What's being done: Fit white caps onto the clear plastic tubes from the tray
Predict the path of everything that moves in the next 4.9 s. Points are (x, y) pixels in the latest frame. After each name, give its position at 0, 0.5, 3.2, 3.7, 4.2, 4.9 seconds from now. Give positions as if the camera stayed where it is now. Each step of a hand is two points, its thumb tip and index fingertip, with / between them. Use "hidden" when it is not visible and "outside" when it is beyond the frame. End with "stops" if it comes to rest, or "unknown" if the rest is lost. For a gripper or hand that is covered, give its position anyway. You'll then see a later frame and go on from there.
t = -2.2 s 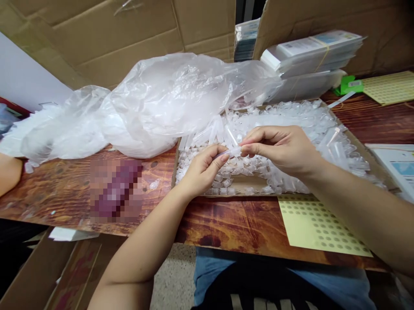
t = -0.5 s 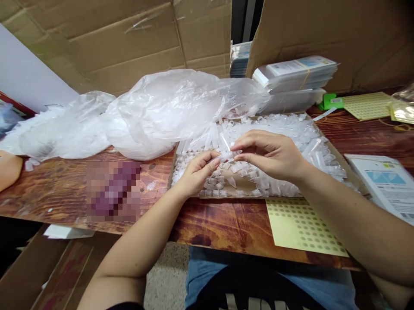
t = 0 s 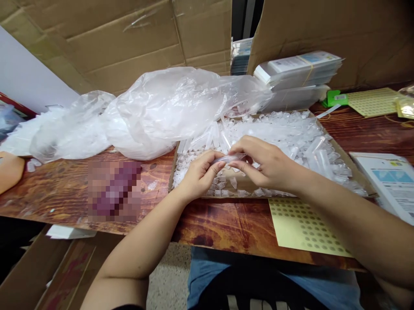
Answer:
left hand: (225, 163)/(227, 165) (227, 164)/(227, 167) (207, 150)/(197, 133) (203, 144)/(195, 132) unknown
right hand: (229, 162)/(234, 164) (230, 162)/(234, 164) (248, 154)/(245, 153) (243, 164)/(241, 165) (213, 171)/(208, 176) (216, 173)/(214, 174)

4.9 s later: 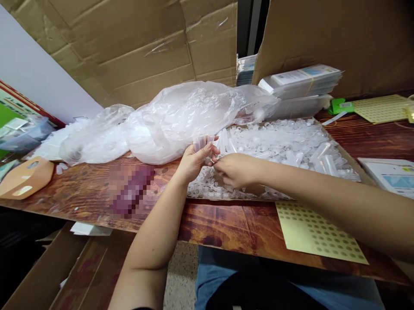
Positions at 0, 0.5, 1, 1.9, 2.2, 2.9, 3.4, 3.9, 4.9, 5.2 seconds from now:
clear plastic tube: (206, 142) (236, 168) (237, 173) (221, 157) (221, 156) (236, 167) (239, 166) (243, 175) (247, 161) (248, 158)
left hand: (217, 145)/(218, 140) (235, 171)/(246, 158) (224, 179)/(237, 160) (223, 160)/(221, 149) (225, 158)/(220, 146) (232, 171)/(234, 148) (228, 169)/(230, 142) (241, 174)/(234, 141) (243, 160)/(234, 162) (243, 156)/(232, 162)
right hand: (225, 176)/(223, 178) (256, 161)/(241, 167) (250, 168)/(243, 175) (248, 170)/(245, 178) (241, 183)/(240, 189) (246, 166)/(244, 164) (240, 168)/(245, 171) (240, 175)/(243, 179) (255, 166)/(253, 165) (255, 162)/(251, 161)

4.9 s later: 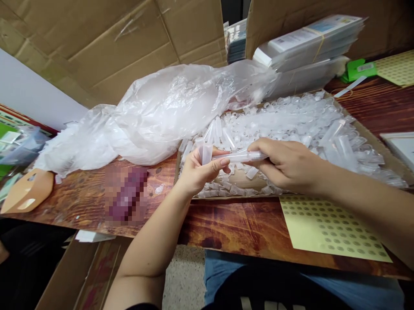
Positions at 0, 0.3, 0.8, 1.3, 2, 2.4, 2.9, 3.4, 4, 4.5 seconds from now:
clear plastic tube: hidden hidden hidden hidden (197, 145) (210, 142) (226, 150) (231, 156) (234, 159) (232, 161)
clear plastic tube: (206, 153) (205, 151) (213, 164) (187, 149) (178, 147) (182, 146) (201, 156) (202, 155) (205, 160) (208, 162)
left hand: (233, 158)/(227, 158) (234, 154)/(224, 159) (235, 161)/(227, 160) (202, 135)/(201, 147) (188, 125)/(194, 141) (200, 129)/(195, 146) (220, 139)/(210, 152) (227, 145)/(209, 157) (233, 150)/(213, 160) (231, 151)/(215, 159)
right hand: (249, 162)/(247, 161) (249, 158)/(245, 156) (243, 148)/(259, 158) (254, 132)/(256, 123) (224, 160)/(220, 163) (226, 148)/(224, 142) (246, 149)/(245, 156) (248, 154)/(240, 157) (260, 159)/(253, 170) (245, 164)/(247, 171)

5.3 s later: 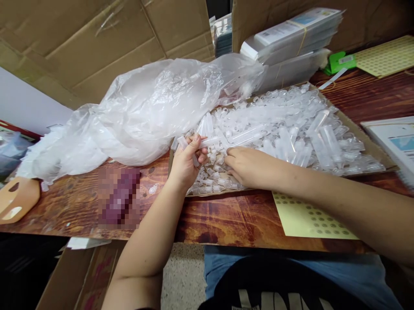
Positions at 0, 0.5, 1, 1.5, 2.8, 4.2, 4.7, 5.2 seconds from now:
clear plastic tube: (210, 142) (202, 144) (209, 148) (213, 149) (222, 153) hidden hidden hidden
clear plastic tube: (188, 150) (190, 155) (203, 166) (207, 168) (205, 161) (203, 165) (208, 167) (208, 168)
small white cap: hidden (228, 153) (215, 153) (220, 140) (229, 151) hidden hidden hidden
left hand: (202, 131)/(202, 140) (198, 136)/(198, 144) (199, 142)/(207, 145) (206, 145)/(212, 150) (218, 141)/(215, 154) (202, 139)/(220, 139) (202, 139)/(237, 138) (200, 142)/(240, 139)
right hand: (230, 168)/(229, 170) (225, 148)/(227, 149) (213, 152)/(220, 149) (228, 145)/(216, 145) (227, 151)/(236, 155) (231, 145)/(232, 142) (224, 170)/(214, 175) (223, 185)/(204, 188)

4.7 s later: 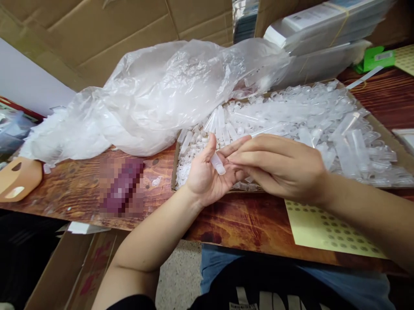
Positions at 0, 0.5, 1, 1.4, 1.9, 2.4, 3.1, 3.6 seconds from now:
clear plastic tube: (217, 164) (218, 165) (229, 154) (243, 151) (240, 152) hidden hidden hidden
left hand: (213, 133)/(253, 134) (211, 135)/(255, 136) (210, 128)/(262, 136) (247, 153)/(244, 167) (245, 155)/(237, 175) (219, 133)/(211, 151) (224, 137)/(222, 148) (232, 138)/(226, 149)
right hand: (239, 169)/(227, 173) (236, 185)/(216, 187) (241, 161)/(245, 170) (262, 149)/(268, 160) (249, 146)/(246, 146) (241, 149)/(234, 150) (247, 168)/(237, 177) (252, 129)/(244, 130)

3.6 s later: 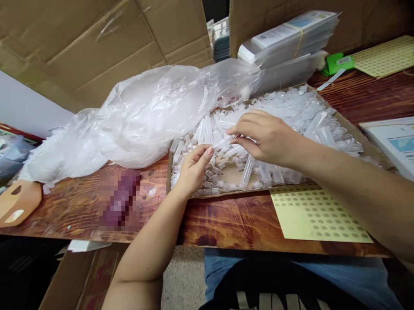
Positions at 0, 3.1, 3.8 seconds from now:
clear plastic tube: hidden (169, 144) (195, 160)
left hand: (216, 146)/(214, 155) (188, 141)/(181, 144) (214, 164)/(205, 161)
right hand: (233, 136)/(228, 137) (210, 166)/(207, 173) (218, 153)/(220, 159)

